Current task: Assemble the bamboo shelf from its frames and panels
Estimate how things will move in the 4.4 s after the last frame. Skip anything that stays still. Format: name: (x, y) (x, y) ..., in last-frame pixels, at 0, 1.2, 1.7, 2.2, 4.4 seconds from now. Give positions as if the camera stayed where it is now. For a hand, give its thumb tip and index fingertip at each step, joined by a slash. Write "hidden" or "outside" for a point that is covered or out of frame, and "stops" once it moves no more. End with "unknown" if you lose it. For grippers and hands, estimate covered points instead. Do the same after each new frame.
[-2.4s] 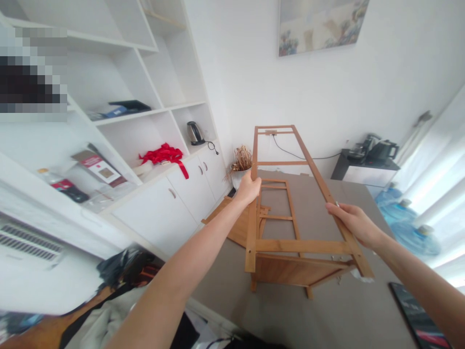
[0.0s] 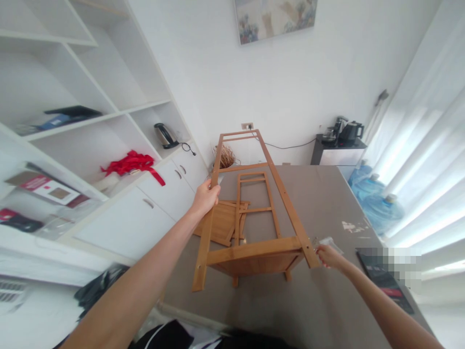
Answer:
metal screw: hidden hidden (326, 248) (310, 243) (300, 252)
right hand: (317, 252)/(317, 257) (317, 259)/(318, 263) (325, 247)/(324, 251) (317, 245)/(315, 251) (311, 252)/(305, 255)

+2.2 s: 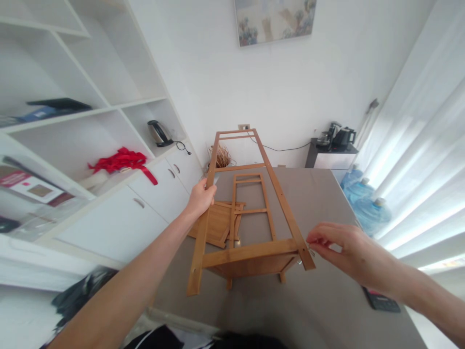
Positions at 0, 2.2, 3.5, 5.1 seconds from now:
metal screw: (308, 244) (297, 253) (296, 253) (314, 249)
right hand: (314, 246)/(312, 252) (308, 253)/(302, 256) (302, 253)/(304, 260) (327, 224)/(327, 228)

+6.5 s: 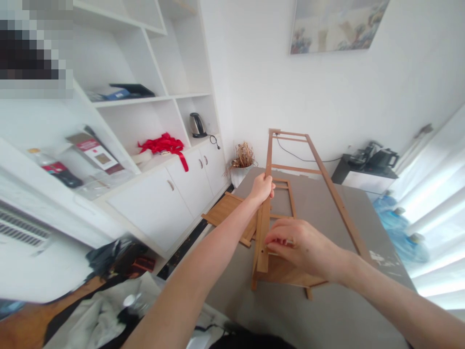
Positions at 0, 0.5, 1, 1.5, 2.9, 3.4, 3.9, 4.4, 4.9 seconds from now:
metal screw: (265, 246) (262, 248) (259, 247) (259, 248) (258, 255) stops
metal hex key: (343, 280) (343, 280) (343, 280) (343, 280) (343, 280) (354, 277) (367, 273) (384, 268) (399, 268)
right hand: (272, 245)/(270, 253) (266, 247)/(264, 255) (263, 251)/(266, 258) (263, 249)/(266, 260) (348, 274)/(344, 275) (335, 278)/(332, 283) unknown

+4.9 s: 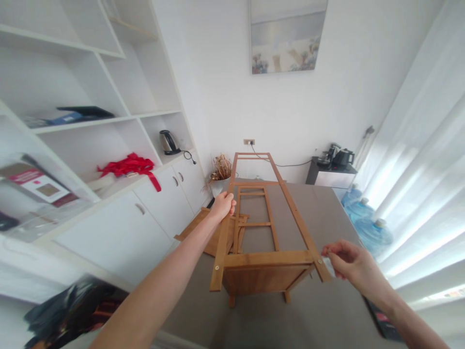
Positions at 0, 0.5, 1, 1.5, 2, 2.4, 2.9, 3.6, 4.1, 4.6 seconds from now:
metal hex key: (325, 254) (329, 244) (322, 258) (315, 255) (333, 282) (326, 283) (305, 254) (317, 253) (322, 262) (338, 279)
right hand: (328, 256)/(327, 258) (331, 247)/(327, 247) (328, 261)/(325, 270) (324, 267)/(322, 277) (318, 257)/(319, 271) (331, 270)/(318, 272) (321, 258)/(320, 263) (325, 258)/(326, 269) (320, 260)/(323, 274) (327, 264)/(326, 276)

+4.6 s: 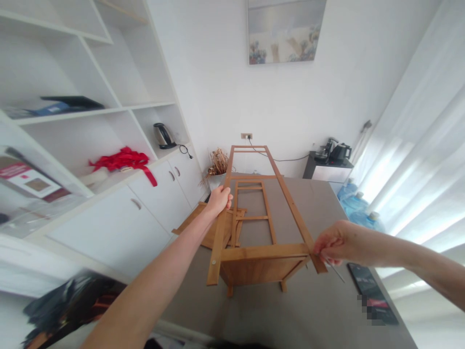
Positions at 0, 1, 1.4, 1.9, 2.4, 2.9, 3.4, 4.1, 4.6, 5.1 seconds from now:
metal screw: (313, 253) (315, 251) (314, 250) (313, 252) (314, 249) (314, 249) (312, 256) (323, 254) stops
metal hex key: (333, 269) (326, 264) (305, 243) (309, 238) (313, 236) (317, 245) (332, 278) (337, 270) (312, 243) (323, 236)
right hand: (323, 255)/(322, 266) (326, 253)/(318, 262) (317, 247)/(327, 260) (315, 235)/(328, 250) (321, 243)/(310, 245) (322, 250)/(320, 257) (313, 256)/(314, 261) (335, 260)/(339, 265) (324, 247)/(334, 252) (322, 242)/(341, 264)

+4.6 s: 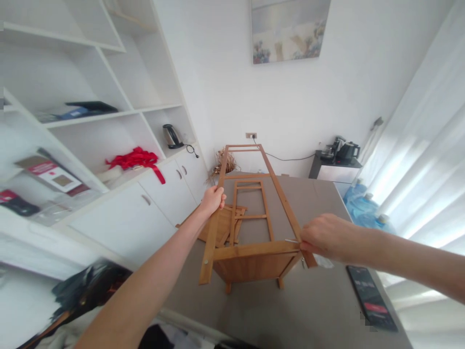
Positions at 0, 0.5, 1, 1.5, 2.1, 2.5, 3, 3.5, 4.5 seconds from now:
metal screw: (303, 247) (303, 250) (298, 256) (298, 259) (302, 262) (303, 260) (299, 259) (298, 256) (296, 250)
metal hex key: (293, 241) (303, 235) (303, 249) (317, 282) (319, 270) (305, 272) (296, 244) (294, 241) (306, 256)
right hand: (303, 246)/(314, 251) (301, 240)/(318, 263) (306, 255)/(310, 257) (306, 258)/(318, 272) (321, 257)/(303, 261) (312, 266)/(316, 271) (295, 245)/(310, 262) (310, 241)/(303, 244) (298, 245)/(310, 257)

